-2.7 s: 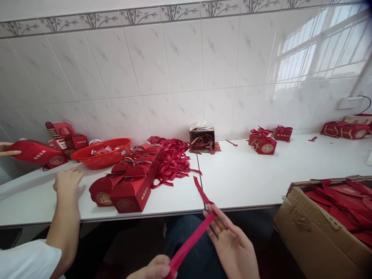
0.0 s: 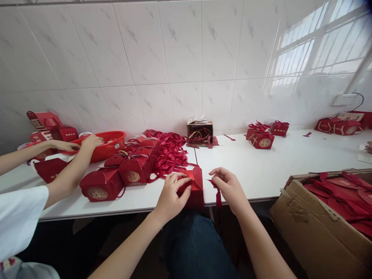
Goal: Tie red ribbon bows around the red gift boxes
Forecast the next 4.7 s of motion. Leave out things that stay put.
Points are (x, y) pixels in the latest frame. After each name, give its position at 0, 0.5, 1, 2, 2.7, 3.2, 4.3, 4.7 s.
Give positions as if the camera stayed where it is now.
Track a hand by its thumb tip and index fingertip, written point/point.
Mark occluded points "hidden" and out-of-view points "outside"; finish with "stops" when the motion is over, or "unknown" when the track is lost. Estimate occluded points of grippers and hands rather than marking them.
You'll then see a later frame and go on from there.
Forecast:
red satin ribbon: (217, 192) (208, 186) (205, 190) (198, 196) (199, 196) (202, 181) (195, 176) (193, 175)
left hand: (189, 186)/(193, 180) (189, 176)/(194, 172) (190, 171)/(194, 170) (175, 175)/(175, 170) (176, 177)/(176, 170) (162, 183)/(161, 175) (179, 177)/(178, 180) (175, 174)/(169, 184)
right hand: (212, 178)/(211, 176) (199, 171)/(200, 168) (196, 168)/(196, 164) (184, 172)/(185, 181) (181, 171)/(182, 178) (201, 165)/(200, 163) (204, 179)/(204, 179) (208, 175)/(209, 178)

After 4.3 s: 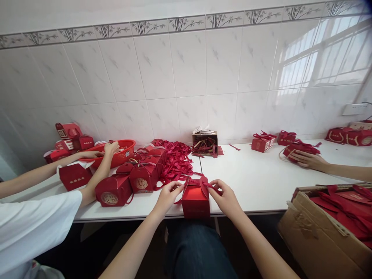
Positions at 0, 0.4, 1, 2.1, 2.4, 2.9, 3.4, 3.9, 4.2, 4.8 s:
red satin ribbon: (201, 184) (199, 183) (198, 183) (197, 191) stops
left hand: (185, 185)/(184, 188) (182, 182)/(175, 191) (184, 179)/(175, 188) (184, 188)/(177, 203) (183, 189)/(178, 202) (183, 189)/(182, 193) (183, 189)/(181, 201) stops
right hand: (209, 187)/(209, 188) (212, 184)/(214, 186) (212, 180)/(225, 188) (211, 190)/(219, 202) (210, 189)/(217, 203) (210, 190)/(211, 199) (210, 190)/(212, 202) stops

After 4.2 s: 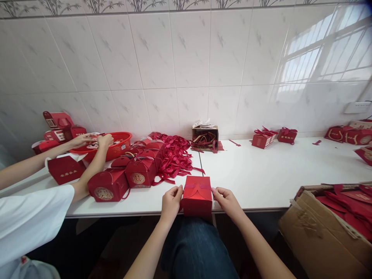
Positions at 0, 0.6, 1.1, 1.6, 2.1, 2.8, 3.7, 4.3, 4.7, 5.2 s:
left hand: (182, 186)/(179, 198) (183, 186)/(181, 197) (182, 185)/(179, 198) (183, 185)/(179, 198) (182, 186)/(181, 196) (183, 186)/(183, 194) (176, 178)/(170, 193) (168, 186)/(157, 196) (168, 185)/(157, 194) (183, 199)/(176, 214)
right hand: (212, 188)/(216, 201) (212, 188)/(214, 199) (212, 187)/(214, 200) (212, 188)/(213, 200) (213, 189)/(213, 201) (212, 188)/(211, 199) (216, 183)/(226, 193) (224, 189)/(233, 197) (227, 188)/(238, 196) (220, 205)/(218, 210)

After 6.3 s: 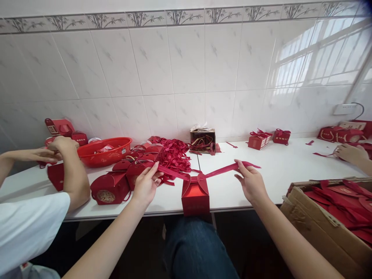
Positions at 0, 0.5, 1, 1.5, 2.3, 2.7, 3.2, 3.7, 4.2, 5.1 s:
red satin ribbon: (198, 177) (199, 174) (200, 175) (199, 176) (196, 151) (195, 154) (198, 151) (201, 174) (202, 179) (200, 183)
left hand: (159, 165)/(157, 164) (175, 138)/(172, 139) (183, 132)/(181, 132) (182, 131)/(182, 131) (199, 141)/(192, 136) (189, 144)/(189, 139) (189, 147)/(192, 142) (138, 164)/(143, 165) (152, 180)/(160, 185) (189, 183)/(183, 188)
right hand: (237, 162)/(235, 163) (220, 132)/(219, 132) (212, 123)/(210, 126) (209, 125)/(206, 128) (198, 141)/(194, 143) (199, 150)/(194, 152) (211, 144)/(208, 146) (242, 161)/(241, 164) (250, 177)/(249, 179) (207, 183)/(207, 180)

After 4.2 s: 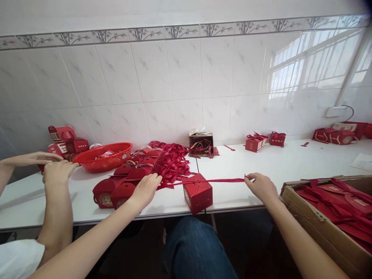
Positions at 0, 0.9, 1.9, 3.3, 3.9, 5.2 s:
red gift box: (198, 194) (198, 195) (198, 203) (198, 199) (197, 197) (196, 197)
left hand: (153, 183)/(161, 187) (188, 185)/(182, 190) (194, 182)/(198, 177) (189, 187)/(192, 188) (190, 181)/(188, 188) (186, 185)/(186, 183)
right hand: (246, 178)/(246, 180) (205, 185)/(205, 182) (197, 180)/(199, 186) (204, 188)/(203, 190) (209, 185)/(210, 188) (208, 202)/(207, 180)

